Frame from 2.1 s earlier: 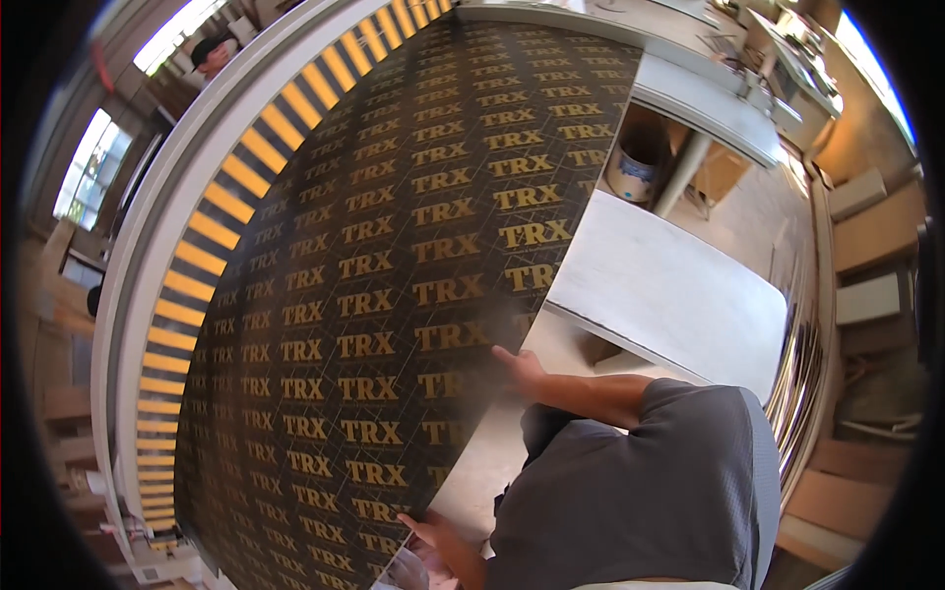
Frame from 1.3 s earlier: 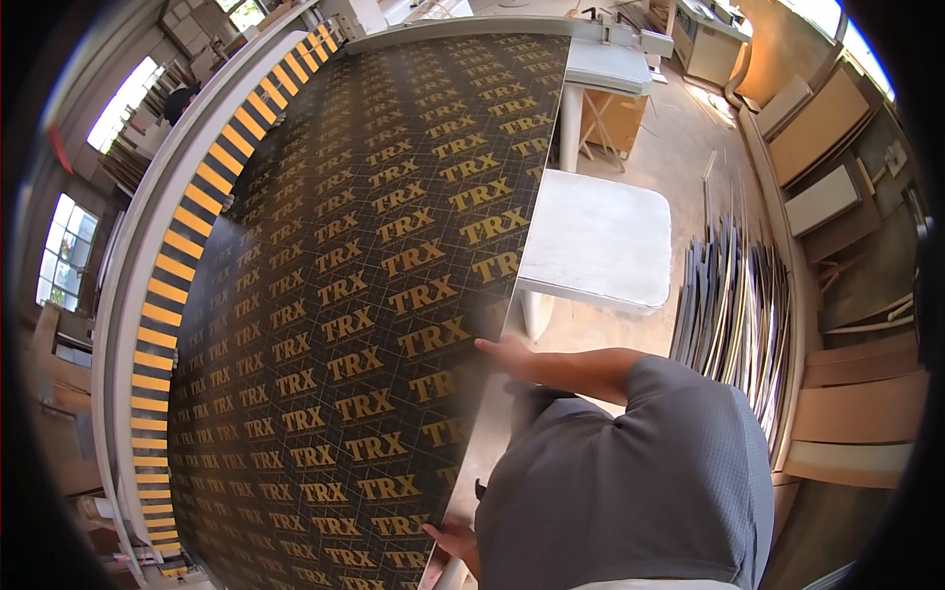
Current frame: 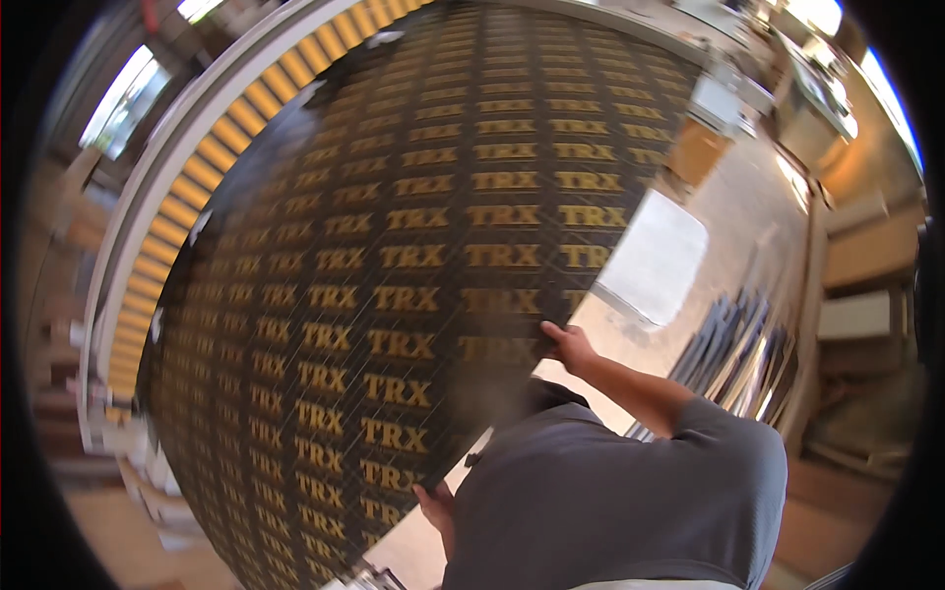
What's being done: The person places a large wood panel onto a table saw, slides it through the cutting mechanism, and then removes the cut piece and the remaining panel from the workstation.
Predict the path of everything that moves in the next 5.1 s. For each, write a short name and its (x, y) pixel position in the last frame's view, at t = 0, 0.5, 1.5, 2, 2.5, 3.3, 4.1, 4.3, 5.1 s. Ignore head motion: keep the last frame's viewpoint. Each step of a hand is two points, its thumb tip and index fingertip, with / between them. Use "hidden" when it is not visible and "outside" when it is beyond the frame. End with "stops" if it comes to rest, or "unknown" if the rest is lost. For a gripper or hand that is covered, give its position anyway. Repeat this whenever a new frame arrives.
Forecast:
large black wood panel with gold TRX lettering: (406, 265) (338, 284) (299, 290) (322, 265) (341, 257) (325, 314) (302, 344) (299, 357) (330, 356)
left hand: (418, 485)/(429, 475) (407, 480)/(416, 471) (405, 476)/(412, 472) (383, 473)/(388, 465) (382, 474)/(390, 467) (386, 470)/(392, 464) (387, 468)/(394, 458) (387, 466)/(396, 460) (391, 469)/(402, 468)
right hand: (547, 321)/(539, 329) (534, 315)/(526, 319) (546, 281)/(546, 294) (534, 286)/(541, 301) (531, 290)/(533, 304) (533, 285)/(546, 299) (533, 283)/(537, 291) (535, 280)/(543, 291) (540, 281)/(548, 292)

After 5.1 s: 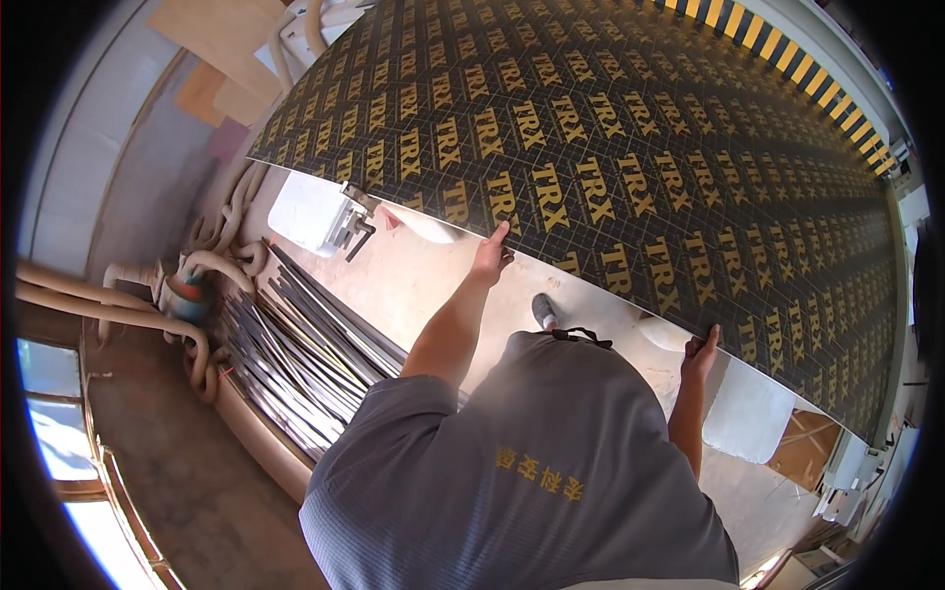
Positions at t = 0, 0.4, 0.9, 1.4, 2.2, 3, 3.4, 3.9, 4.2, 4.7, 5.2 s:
large black wood panel with gold TRX lettering: (605, 140) (602, 152) (587, 148) (575, 148) stops
left hand: (508, 222)/(510, 233) (505, 225)/(510, 239) (510, 224)/(518, 237) (520, 231)/(526, 247) (522, 236)/(529, 252) stops
right hand: (716, 323)/(708, 334) (715, 327)/(704, 339) (723, 330)/(708, 332) (731, 331)/(717, 332) (733, 335)/(715, 329) stops

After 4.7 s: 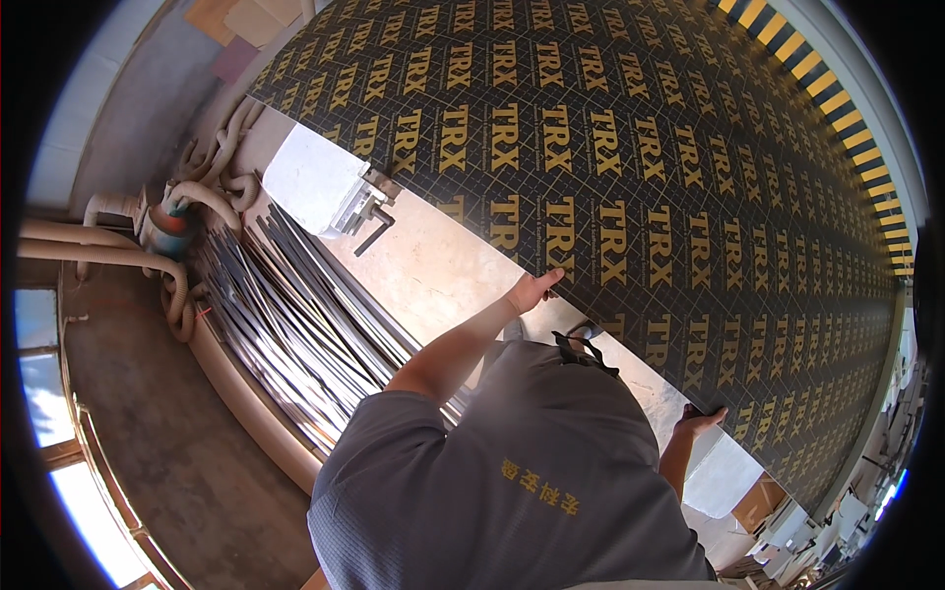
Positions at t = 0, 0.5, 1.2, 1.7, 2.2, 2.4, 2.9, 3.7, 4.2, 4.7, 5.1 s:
large black wood panel with gold TRX lettering: (635, 177) (637, 177) (639, 172) (765, 255) (779, 259) (775, 254) (763, 218) (759, 234) (762, 225) (777, 215) (798, 268)
left hand: (561, 270)/(563, 277) (561, 268)/(563, 278) (553, 271)/(560, 274) (535, 250)/(538, 266) (523, 242)/(526, 255) (529, 248)/(532, 259) (492, 225)/(506, 218) (483, 209)/(491, 211) (490, 240)/(476, 240) (537, 226)/(528, 189) (576, 270)/(572, 224)
right hand: (728, 408)/(720, 396) (728, 408)/(718, 395) (723, 413)/(716, 400) (713, 395)/(691, 382) (715, 391)/(690, 378) (713, 398)/(689, 388) (717, 400)/(710, 382) (712, 392)/(703, 376) (711, 410)/(730, 419) (727, 388)/(734, 387) (714, 382)/(738, 380)

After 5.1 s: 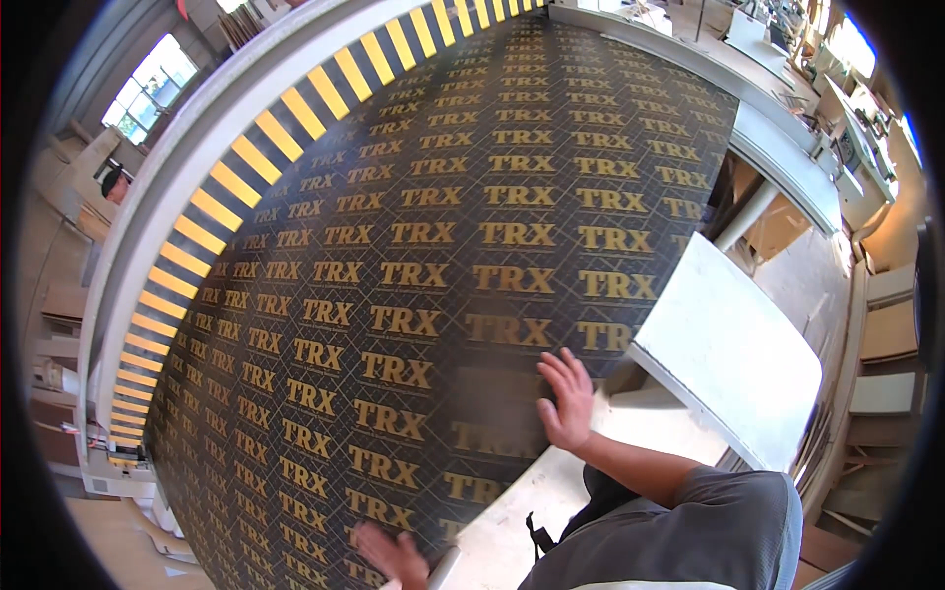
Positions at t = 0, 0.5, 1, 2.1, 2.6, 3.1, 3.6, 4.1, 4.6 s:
large black wood panel with gold TRX lettering: (406, 280) (499, 286) (525, 280) hidden (536, 292) (536, 292) (536, 292) (536, 292) (557, 163)
left hand: (413, 526)/(374, 519) (514, 433)/(478, 411) (558, 339)/(521, 322) (843, 475)/(851, 456) (840, 472)/(847, 453) (837, 459)/(836, 455) (817, 377)/(814, 367) (729, 248)/(710, 235) (612, 128)/(587, 127)
right hand: (546, 401)/(548, 365) (697, 395)/(714, 357) (792, 471)/(809, 447) unknown

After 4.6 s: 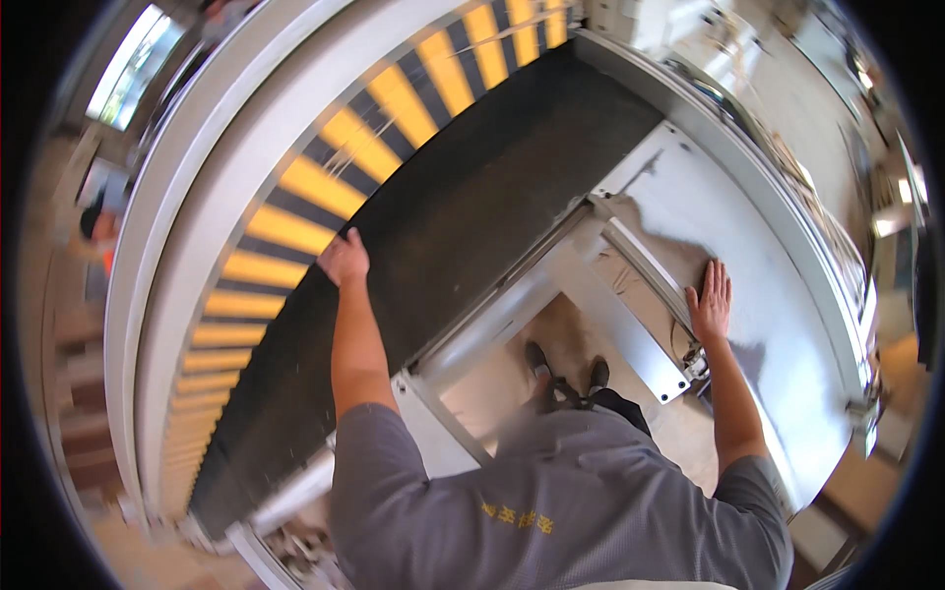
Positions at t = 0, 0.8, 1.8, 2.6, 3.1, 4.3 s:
large black wood panel with gold TRX lettering: (328, 260) (373, 183) (327, 252) stops
left hand: (348, 232)/(325, 236) (387, 185)/(361, 187) (457, 291)/(444, 271) (418, 390)/(398, 374) stops
right hand: (690, 287)/(711, 260) (686, 296)/(710, 263) (703, 279)/(721, 256) (729, 288)/(744, 270) stops

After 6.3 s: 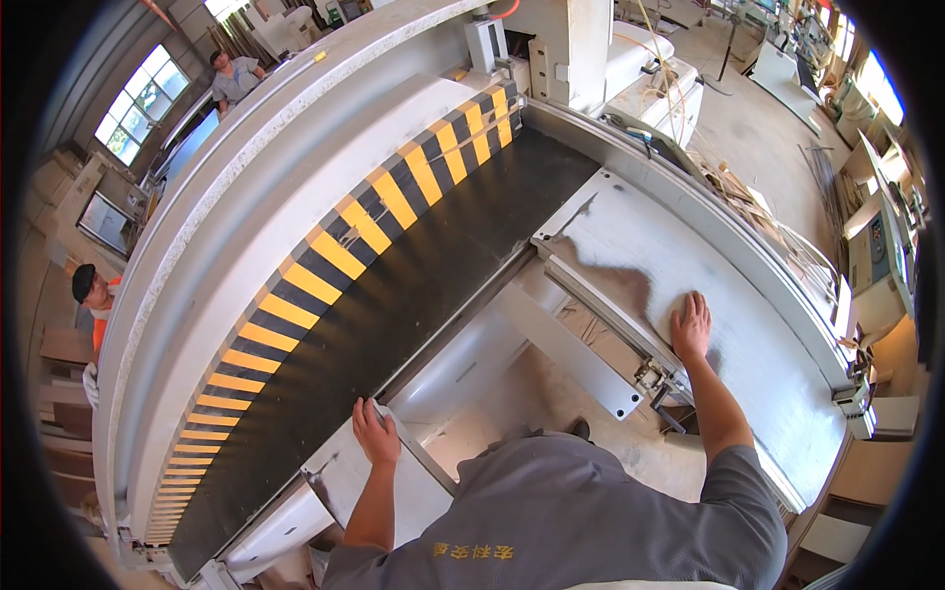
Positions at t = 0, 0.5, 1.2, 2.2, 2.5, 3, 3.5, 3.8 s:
left hand: (387, 416)/(371, 400) (385, 416)/(369, 399) (383, 415)/(366, 398) (368, 361)/(360, 352) (369, 356)/(361, 347) unknown

